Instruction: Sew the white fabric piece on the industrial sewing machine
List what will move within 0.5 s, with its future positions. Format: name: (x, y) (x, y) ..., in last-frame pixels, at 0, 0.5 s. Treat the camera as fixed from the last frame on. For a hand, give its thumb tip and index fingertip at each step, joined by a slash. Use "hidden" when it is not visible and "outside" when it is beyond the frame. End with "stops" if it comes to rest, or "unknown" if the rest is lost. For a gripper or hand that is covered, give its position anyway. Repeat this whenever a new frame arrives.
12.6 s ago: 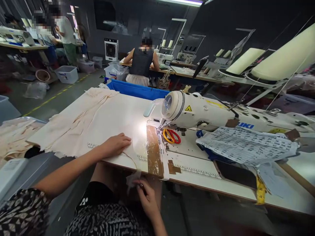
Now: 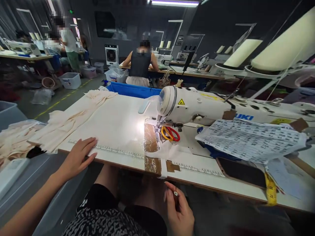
wooden-handled awl: (176, 195) (207, 198)
right hand: (169, 191)/(166, 184) (199, 191)/(196, 184)

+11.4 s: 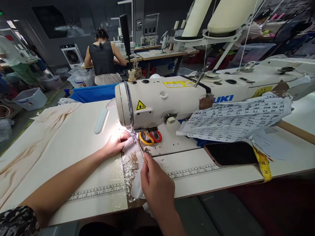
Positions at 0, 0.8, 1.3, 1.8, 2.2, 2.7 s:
wooden-handled awl: (143, 155) (140, 152) (140, 147) (139, 148) (141, 146) (141, 146)
right hand: (147, 164)/(144, 154) (144, 159)/(140, 150) stops

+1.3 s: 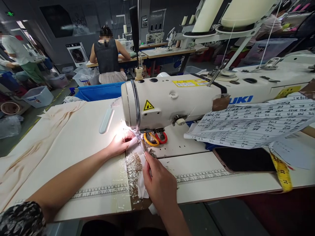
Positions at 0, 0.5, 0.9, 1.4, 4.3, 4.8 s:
wooden-handled awl: (145, 148) (144, 149) (146, 147) (146, 147) (163, 198) (161, 188)
white fabric piece: (141, 167) (141, 167) (142, 166) (142, 165) (148, 196) (146, 191)
left hand: (137, 139)/(136, 144) (138, 141)/(136, 143) (138, 139)/(134, 143) (140, 142)/(137, 143) (134, 152)/(141, 148) (133, 148)/(140, 149)
right hand: (150, 162)/(145, 152) (150, 160)/(145, 151) (150, 161)/(145, 151) (150, 160)/(145, 150) (158, 196)/(155, 189) (156, 187)/(154, 180)

